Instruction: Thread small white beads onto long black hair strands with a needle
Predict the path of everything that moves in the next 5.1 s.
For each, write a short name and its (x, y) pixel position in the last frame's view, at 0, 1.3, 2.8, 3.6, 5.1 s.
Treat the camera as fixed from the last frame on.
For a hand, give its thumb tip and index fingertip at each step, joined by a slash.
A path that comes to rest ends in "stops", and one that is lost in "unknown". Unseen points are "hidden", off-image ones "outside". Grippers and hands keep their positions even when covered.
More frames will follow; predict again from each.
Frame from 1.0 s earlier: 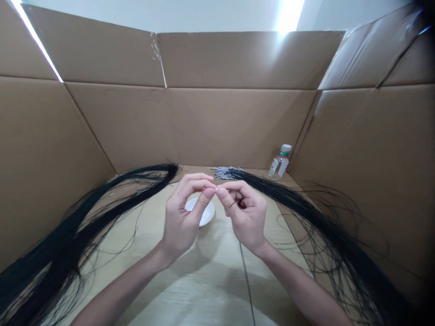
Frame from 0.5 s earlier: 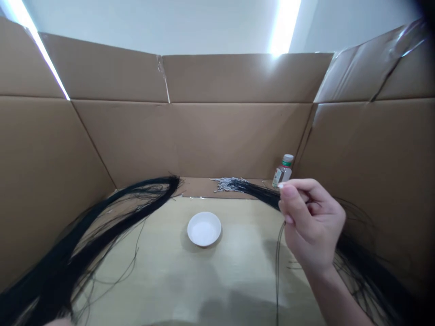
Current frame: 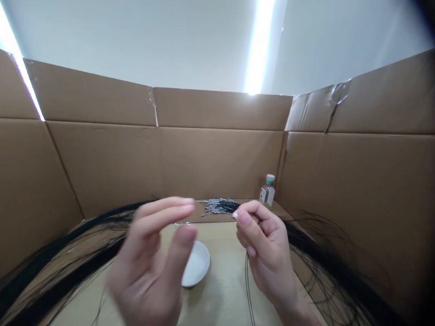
long black doubled strand: (247, 272) (248, 274) (231, 261) (245, 273) (236, 273)
small white bead: (235, 215) (225, 210) (211, 202) (222, 211) (223, 210)
left hand: (184, 232)/(185, 220) (224, 210)/(219, 208) (212, 199)/(207, 201) (222, 206)/(220, 210) (222, 204)/(218, 208)
right hand: (237, 213)/(234, 224) (226, 212)/(227, 220) (249, 198)/(250, 214) (235, 217)/(234, 224) (230, 217)/(230, 226)

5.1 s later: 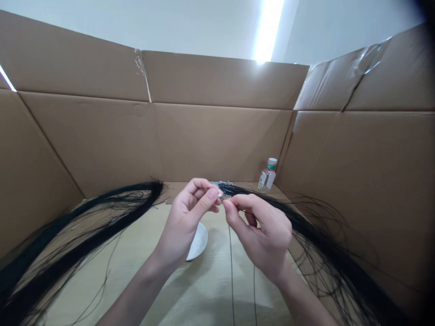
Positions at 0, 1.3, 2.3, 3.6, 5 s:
long black doubled strand: (231, 258) (228, 257) (231, 257) (261, 253) (249, 277)
left hand: (219, 188)/(215, 192) (220, 192)/(216, 193) (212, 192)/(194, 177) (201, 190)/(198, 188) (197, 232)/(193, 231)
right hand: (228, 201)/(228, 211) (227, 202)/(226, 211) (221, 197)/(220, 201) (257, 170)/(255, 174) (206, 205)/(209, 216)

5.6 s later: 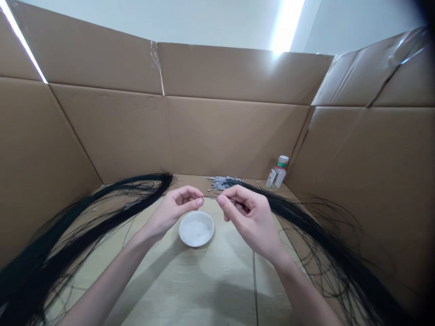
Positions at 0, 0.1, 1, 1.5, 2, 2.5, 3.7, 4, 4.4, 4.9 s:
long black doubled strand: (254, 264) (254, 266) (250, 283) (251, 283) (251, 284) (247, 282) (241, 276) (250, 286) stops
small white bead: (203, 199) (203, 200) (209, 216) (209, 218) (210, 217) (206, 213) stops
left hand: (205, 200)/(204, 201) (204, 201)/(202, 201) (210, 219)/(204, 202) (211, 218)/(210, 216) (211, 220)/(214, 218) (204, 216)/(203, 213) (202, 212)/(196, 206) (205, 212)/(199, 208) stops
right hand: (217, 197)/(218, 208) (217, 200)/(217, 210) (218, 220)/(219, 230) (218, 219)/(219, 231) (217, 219)/(215, 227) (211, 215)/(211, 228) (218, 213)/(216, 223) stops

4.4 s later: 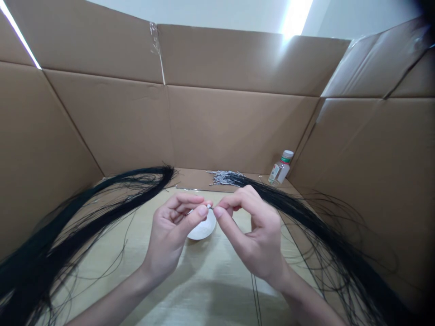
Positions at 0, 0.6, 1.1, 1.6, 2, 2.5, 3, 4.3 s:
long black doubled strand: (254, 284) (256, 285) (248, 278) (242, 264) (230, 255) (235, 254) (253, 264) (249, 282)
left hand: (207, 206)/(201, 202) (208, 206)/(201, 202) (208, 203)/(203, 198) (199, 202)/(186, 188) (196, 194)/(172, 186) (208, 209)/(207, 208) (212, 212)/(209, 213) (210, 207)/(210, 208)
right hand: (220, 207)/(220, 217) (220, 208)/(220, 219) (211, 208)/(213, 215) (210, 202)/(210, 210) (208, 207)/(204, 204) (215, 196)/(212, 192) (222, 198)/(222, 206) (221, 210)/(219, 220)

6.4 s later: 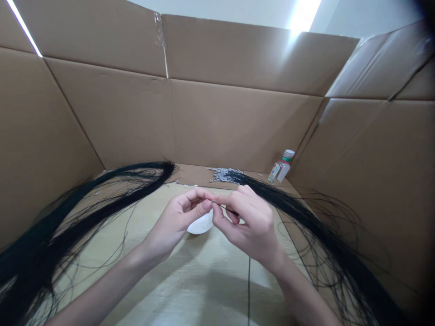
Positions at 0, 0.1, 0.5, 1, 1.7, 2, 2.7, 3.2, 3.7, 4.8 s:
long black doubled strand: (249, 270) (250, 270) (243, 264) (244, 265) (244, 264) (244, 264) (247, 265) (237, 256) (234, 255) (235, 251)
left hand: (214, 200)/(217, 202) (213, 199)/(216, 200) (207, 194)/(211, 192) (209, 197)/(212, 195) (209, 197)/(212, 196) (209, 197)/(211, 197) (211, 198)/(214, 198) (210, 196)/(210, 195) (208, 196)/(211, 199) (208, 221)/(205, 217)
right hand: (219, 203)/(213, 210) (218, 202)/(213, 208) (215, 197)/(212, 202) (222, 198)/(220, 210) (223, 200)/(222, 213) (221, 200)/(222, 213) (219, 200)/(217, 210) (212, 200)/(215, 207) (209, 201)/(210, 206) (218, 189)/(216, 191)

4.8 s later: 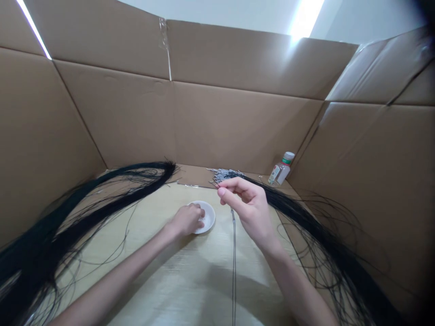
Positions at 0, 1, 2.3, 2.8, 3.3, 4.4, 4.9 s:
long black doubled strand: (235, 249) (243, 267) (247, 268) (244, 264) (239, 263) (231, 256) (229, 255)
left hand: (208, 221)/(205, 217) (215, 206)/(214, 203) (218, 205)/(219, 209) (213, 200)/(218, 200) (213, 200)/(216, 202) (211, 195)/(215, 196) (204, 200)/(205, 181)
right hand: (219, 189)/(217, 191) (229, 207)/(230, 217) (227, 208)/(232, 222) (226, 199)/(223, 210) (229, 202)/(227, 212) (219, 199)/(219, 204) (216, 200)/(216, 204)

